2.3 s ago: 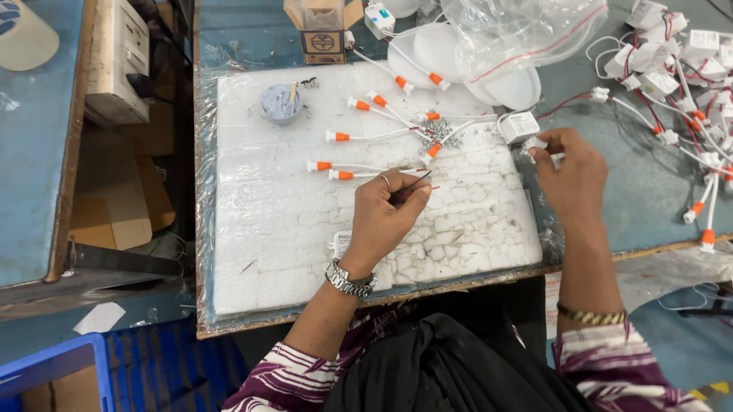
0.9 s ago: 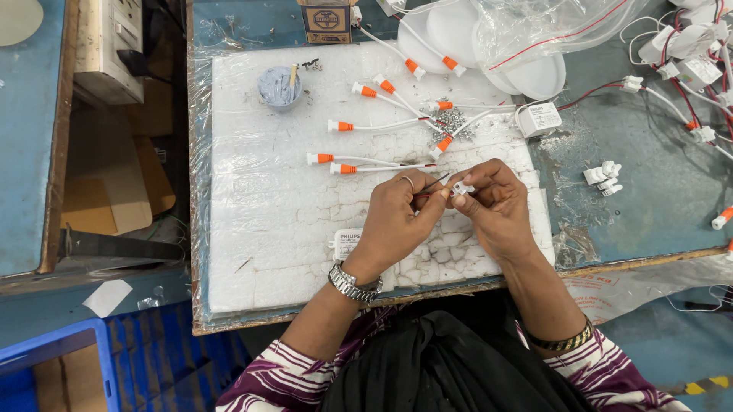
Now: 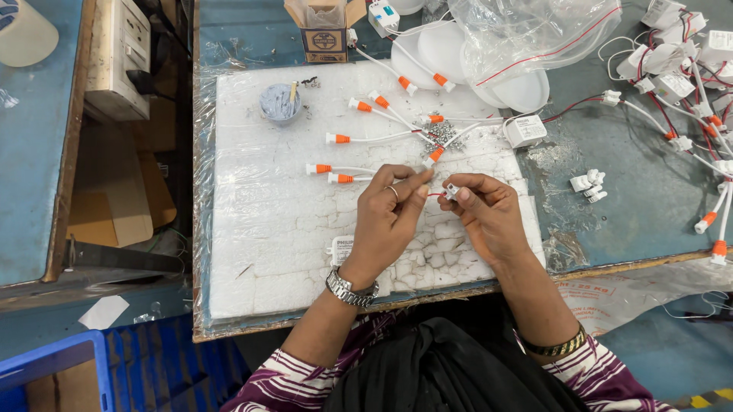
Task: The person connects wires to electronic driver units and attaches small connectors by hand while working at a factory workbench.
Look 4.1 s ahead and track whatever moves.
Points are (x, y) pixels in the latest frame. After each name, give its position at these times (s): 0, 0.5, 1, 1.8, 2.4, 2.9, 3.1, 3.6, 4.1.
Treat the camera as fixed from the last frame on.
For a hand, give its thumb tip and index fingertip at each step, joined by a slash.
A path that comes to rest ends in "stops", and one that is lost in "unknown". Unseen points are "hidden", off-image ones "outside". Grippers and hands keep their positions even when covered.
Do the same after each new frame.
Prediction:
small white connector block: (451, 192) (451, 194) (453, 198) (451, 191) (346, 150) (342, 150) (342, 150) (352, 153) (389, 165)
white driver unit with red and black wires: (342, 248) (344, 248) (344, 248) (346, 251) (336, 246) (328, 242) stops
white cable with orange plug: (459, 134) (459, 134) (459, 134) (459, 134) (443, 135) (430, 137) (425, 137) (453, 170) (481, 201)
left hand: (425, 189)/(431, 171) (429, 196)/(424, 200) (428, 197)/(425, 200) (451, 200)/(439, 189) (358, 150)/(361, 158) (345, 150)/(361, 155) (347, 152)/(362, 156) (358, 154)/(371, 160) (408, 177)/(399, 169)
right hand: (463, 191)/(453, 180) (460, 196)/(451, 183) (452, 205)/(449, 188) (451, 194)/(456, 183) (412, 123)/(406, 115) (400, 163)/(400, 157) (421, 130)/(416, 123) (467, 115)/(465, 106) (484, 204)/(486, 194)

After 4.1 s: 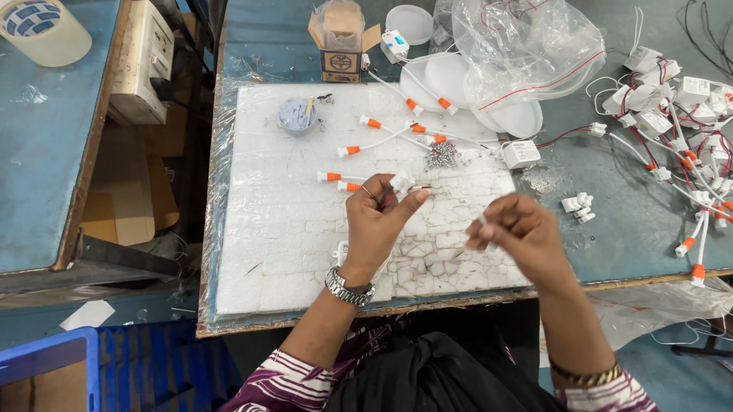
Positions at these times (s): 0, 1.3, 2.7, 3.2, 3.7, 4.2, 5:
small white connector block: (402, 183) (419, 183) (440, 204) (439, 221) (440, 228) (436, 224) (433, 223)
white cable with orange plug: (484, 222) (443, 212) (494, 209) (496, 220) (488, 228) (485, 228) (477, 226)
left hand: (419, 195)/(410, 188) (427, 207)/(427, 206) (444, 218)/(433, 202) (450, 235)/(444, 217) (452, 244)/(450, 227) (449, 237)/(446, 225) (443, 238)/(444, 223)
right hand: (486, 227)/(488, 217) (442, 216)/(444, 207) (490, 214)/(486, 204) (490, 224)/(486, 214) (480, 231)/(479, 223) (474, 232)/(472, 223) (467, 229)/(462, 221)

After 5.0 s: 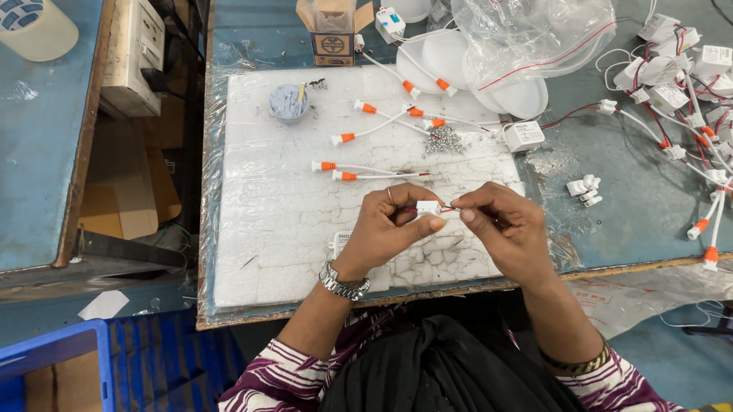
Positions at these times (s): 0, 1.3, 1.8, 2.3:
small white connector block: (427, 208) (432, 209) (430, 208) (454, 202)
white cable with orange plug: (472, 211) (466, 212) (468, 217) (501, 204)
left hand: (438, 224)/(439, 207) (441, 220)/(440, 207) (441, 218)/(437, 210) (442, 205)/(444, 197)
right hand: (463, 214)/(458, 205) (453, 204)/(458, 209) (447, 211)/(451, 211) (475, 202)/(477, 203)

